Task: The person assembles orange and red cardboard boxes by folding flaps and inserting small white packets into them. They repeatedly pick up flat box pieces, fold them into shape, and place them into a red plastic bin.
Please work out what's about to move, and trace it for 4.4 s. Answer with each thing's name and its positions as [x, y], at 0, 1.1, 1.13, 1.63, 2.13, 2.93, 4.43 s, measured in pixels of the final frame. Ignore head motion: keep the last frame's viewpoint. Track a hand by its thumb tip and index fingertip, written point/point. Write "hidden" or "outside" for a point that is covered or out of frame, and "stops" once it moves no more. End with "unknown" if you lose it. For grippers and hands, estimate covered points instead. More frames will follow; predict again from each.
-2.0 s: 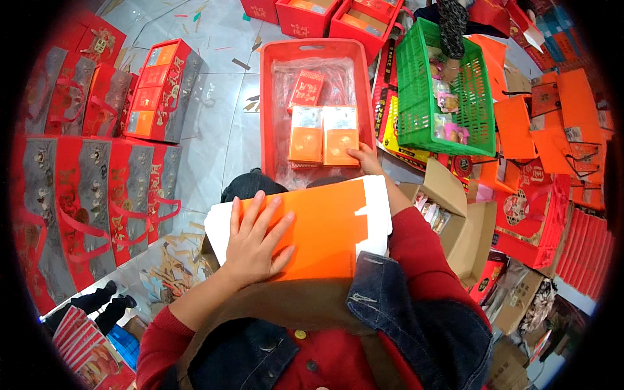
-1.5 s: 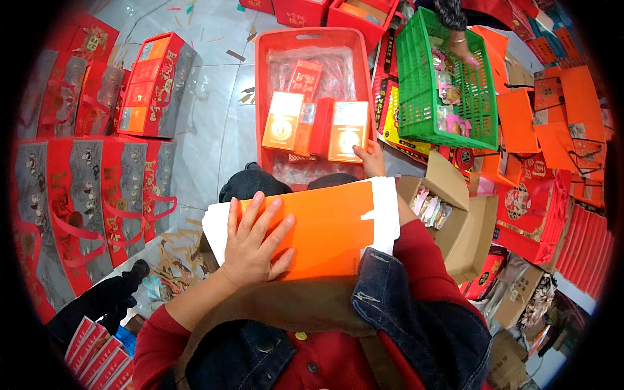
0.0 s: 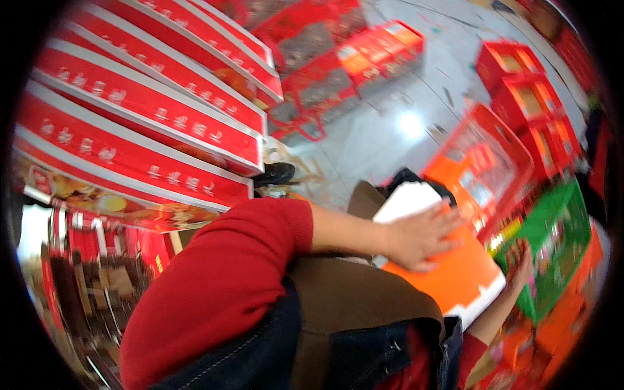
orange folding carton: [450, 258] [452, 273] [453, 273] [522, 293] [483, 248] [427, 268] [428, 267]
stack of flat orange cartons: [446, 265] [412, 316] [411, 315] [429, 324] [422, 324] stops
left hand: [434, 264]/[460, 242] [459, 237]/[464, 226] [464, 238]/[469, 227] [467, 255]/[470, 241] [448, 252]/[464, 241] [327, 261]/[481, 239] [459, 236]/[466, 204]
right hand: [528, 245]/[522, 238] [424, 299]/[448, 296] [424, 297]/[447, 295] [525, 324]/[520, 322] [506, 259]/[532, 245] [460, 323]/[476, 305] [501, 251]/[493, 230]

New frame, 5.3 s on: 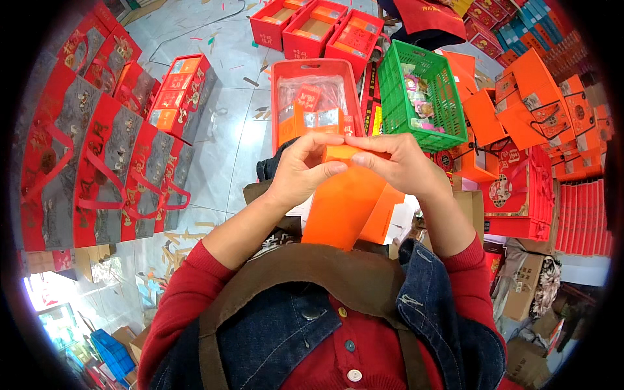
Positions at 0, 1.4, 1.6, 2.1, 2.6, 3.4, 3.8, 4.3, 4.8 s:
orange folding carton: [343, 197] [341, 204] [341, 206] [340, 203] [336, 208] [323, 186] [302, 192] [324, 185] [301, 201]
small white packet: hidden hidden hidden hidden hidden [400, 227] [398, 199] [448, 168] [358, 195]
left hand: [343, 166]/[340, 143] [348, 175]/[333, 146] [344, 175]/[333, 152] [339, 175]/[332, 155] [337, 181]/[331, 167] [277, 161]/[289, 166] [268, 167]/[283, 171] [269, 170]/[283, 176] [248, 186]/[258, 189]
right hand: [355, 158]/[349, 141] [345, 163]/[350, 158] [358, 164]/[357, 159] [374, 166]/[374, 161] [364, 182]/[366, 176] [405, 220]/[405, 223] [397, 196]/[396, 197] [452, 200]/[455, 197] [367, 227]/[366, 220]

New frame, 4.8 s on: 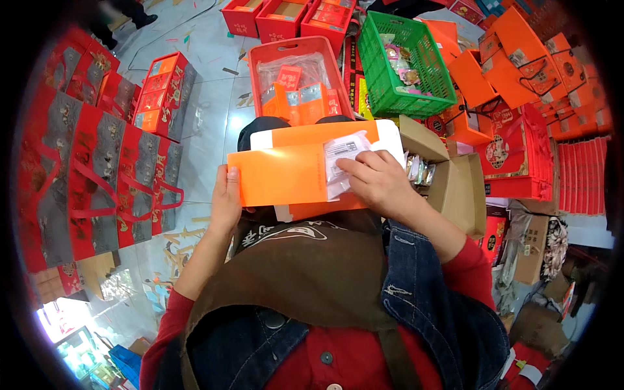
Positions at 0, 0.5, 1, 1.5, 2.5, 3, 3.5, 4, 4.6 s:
orange folding carton: [288, 175] [285, 180] [323, 133] [334, 174] [347, 170] stops
left hand: [232, 166]/[243, 168] [235, 167]/[239, 165] [272, 176]/[264, 151] [324, 151]/[327, 122] [339, 139]/[341, 119] [343, 143]/[347, 119] [345, 141]/[343, 114] [345, 131]/[345, 121] [347, 111]/[351, 101]
right hand: [359, 192]/[358, 185] [332, 179]/[325, 172] [333, 144]/[353, 106] [359, 163]/[364, 130] [369, 133]/[361, 119] [364, 144]/[356, 126] [363, 145]/[359, 118] [366, 133]/[363, 113] [371, 114]/[361, 104]

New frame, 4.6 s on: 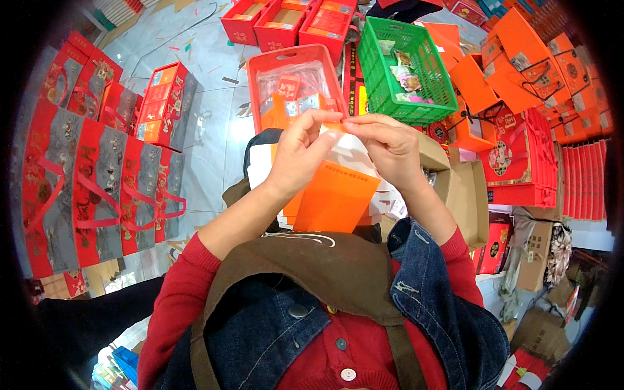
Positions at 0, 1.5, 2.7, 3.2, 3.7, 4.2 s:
orange folding carton: [336, 191] [327, 196] [319, 191] [315, 192] [318, 192] [324, 193]
left hand: [333, 131]/[338, 120] [328, 174]/[323, 133] [326, 173]/[309, 147] [323, 172]/[313, 142] [318, 172]/[315, 150] [314, 172]/[313, 151]
right hand: [360, 132]/[347, 123] [359, 167]/[348, 153] [353, 160]/[342, 147] [349, 165]/[338, 152] [358, 162]/[352, 145] [359, 162]/[353, 154]

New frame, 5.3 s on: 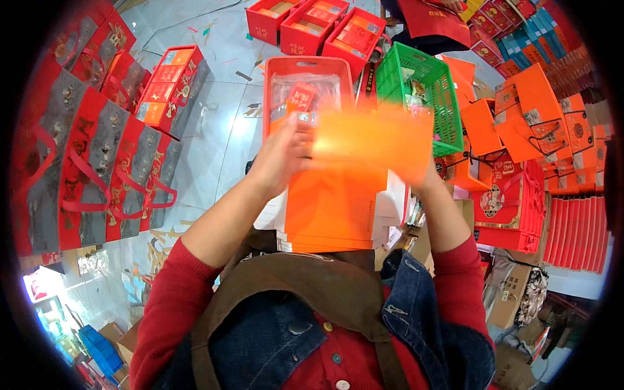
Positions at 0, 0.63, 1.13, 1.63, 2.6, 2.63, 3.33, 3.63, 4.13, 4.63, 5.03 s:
orange folding carton: [372, 143] [346, 129] [313, 123] [343, 128] stops
orange folding carton: hidden [310, 195] [313, 195] [347, 205] [381, 139] [384, 131] [354, 195] [354, 190] [360, 182] [377, 207] [377, 210]
stack of flat orange cartons: [330, 208] [317, 198] [319, 198] [350, 230] [343, 229] stops
left hand: [304, 126]/[309, 131] [257, 192]/[254, 166] [264, 187]/[263, 162] [307, 181]/[311, 159] [338, 199]/[343, 114] [342, 192]/[334, 100] [356, 190]/[349, 146] [353, 169]/[352, 131] [356, 134]/[364, 132] [377, 149]/[378, 134] [380, 160]/[384, 150]
right hand: [375, 148]/[381, 119] [347, 147]/[360, 137] [325, 133]/[334, 132] [380, 213]/[378, 206] [414, 172]/[445, 148] [433, 163]/[477, 139] [374, 184]/[397, 153] [377, 178]/[390, 151] [391, 157]/[393, 148] [408, 158]/[397, 150] [403, 158]/[391, 149]

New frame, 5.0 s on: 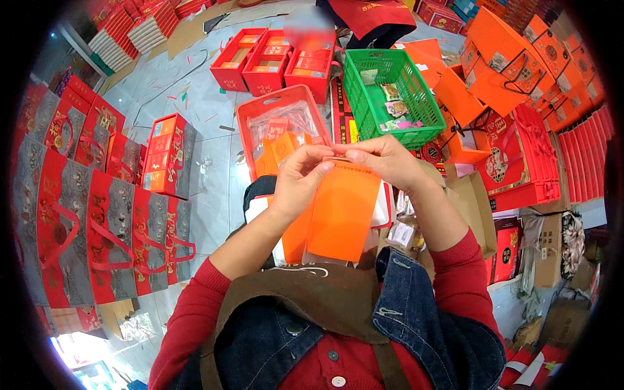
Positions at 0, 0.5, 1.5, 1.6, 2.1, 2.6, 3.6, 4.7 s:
orange folding carton: [342, 210] [348, 214] [356, 213] [354, 212] [356, 208] [347, 221] [342, 218] [361, 200]
left hand: [330, 165]/[330, 155] [337, 173]/[333, 150] [350, 133]/[349, 140] [346, 131]/[345, 137] [345, 137]/[340, 131] [335, 190]/[334, 167] [332, 180]/[324, 151] [360, 183]/[356, 150]
right hand: [349, 155]/[339, 152] [358, 165]/[349, 145] [363, 139]/[354, 128] [365, 139]/[359, 130] [369, 134]/[369, 137] [374, 156]/[348, 151] [361, 166]/[349, 158] [384, 165]/[373, 150]

